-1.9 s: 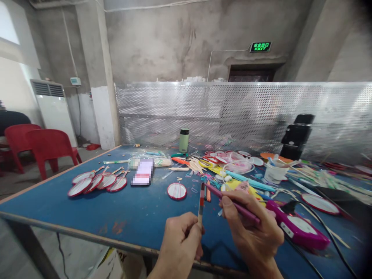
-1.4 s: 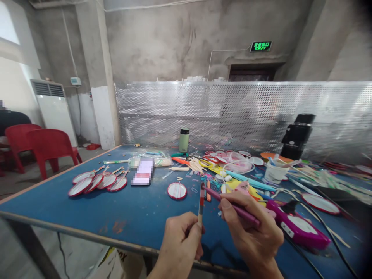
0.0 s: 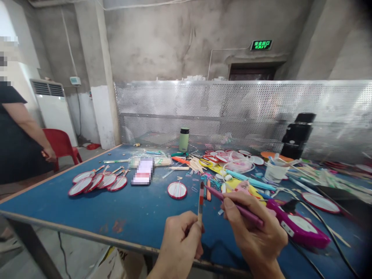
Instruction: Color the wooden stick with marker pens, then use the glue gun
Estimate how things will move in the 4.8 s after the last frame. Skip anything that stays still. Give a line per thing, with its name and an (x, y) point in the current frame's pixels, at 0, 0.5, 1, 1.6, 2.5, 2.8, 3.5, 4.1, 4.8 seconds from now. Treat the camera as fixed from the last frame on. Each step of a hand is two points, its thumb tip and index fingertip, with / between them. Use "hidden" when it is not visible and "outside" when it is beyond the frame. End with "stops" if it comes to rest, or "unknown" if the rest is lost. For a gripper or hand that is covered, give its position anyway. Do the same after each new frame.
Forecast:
purple marker pen: (235, 205) (236, 207) (236, 208) (236, 208) (233, 206) (232, 206) (234, 205) (236, 206) (247, 206)

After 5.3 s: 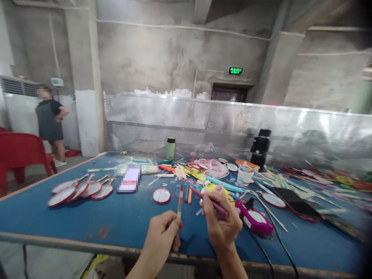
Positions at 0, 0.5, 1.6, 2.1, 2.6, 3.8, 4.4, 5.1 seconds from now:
purple marker pen: (212, 202) (204, 198) (201, 201) stops
left hand: (182, 218)/(182, 230) (182, 212)/(184, 221) (180, 215)/(182, 222) (180, 218)/(182, 226) stops
right hand: (204, 197)/(203, 195) (203, 196)/(200, 194) (199, 200)/(194, 195) (197, 200)/(192, 197) (196, 200)/(191, 196) (197, 199)/(192, 198) stops

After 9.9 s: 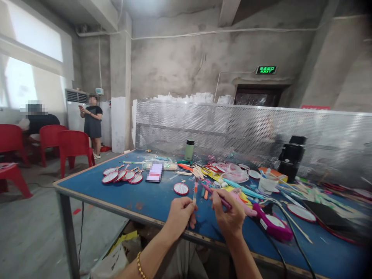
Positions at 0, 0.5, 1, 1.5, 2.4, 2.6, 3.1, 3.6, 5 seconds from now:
purple marker pen: (217, 196) (240, 196) (224, 202) (214, 204) (218, 186) (218, 184) (228, 182) (219, 185) (218, 184)
right hand: (215, 192)/(211, 191) (234, 190)/(230, 185) (220, 199)/(216, 195) (211, 200)/(207, 200) (215, 189)/(209, 185) (214, 185)/(209, 178) (224, 179)/(220, 178) (214, 183)/(211, 183) (213, 181)/(211, 181)

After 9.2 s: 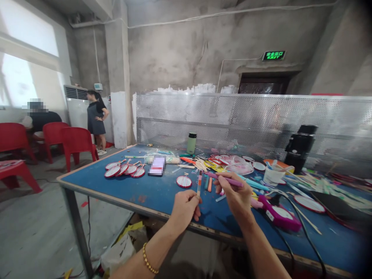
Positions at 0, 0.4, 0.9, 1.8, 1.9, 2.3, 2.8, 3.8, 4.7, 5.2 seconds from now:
wooden stick with colored bands: (199, 186) (199, 186) (197, 184) (196, 184) (197, 183) (196, 183) (197, 184) (202, 191) (200, 194) hidden
purple marker pen: (226, 180) (223, 182) (220, 180) (214, 186) (214, 186) (216, 186) (214, 183) stops
left hand: (200, 198)/(202, 204) (200, 197)/(202, 204) (199, 196)/(202, 203) (198, 196)/(202, 202) (198, 195)/(202, 202) (198, 195)/(202, 201) (202, 193)/(203, 200) (191, 209)/(196, 213) (197, 199)/(199, 203) (204, 202)/(202, 202)
right hand: (219, 176)/(216, 176) (218, 178)/(215, 179) (219, 180)/(215, 178) (214, 188)/(216, 186) (214, 188)/(215, 186) (219, 183)/(215, 185) (219, 188)/(215, 188) (206, 196)/(210, 202) (208, 185)/(206, 185) (208, 181)/(207, 182)

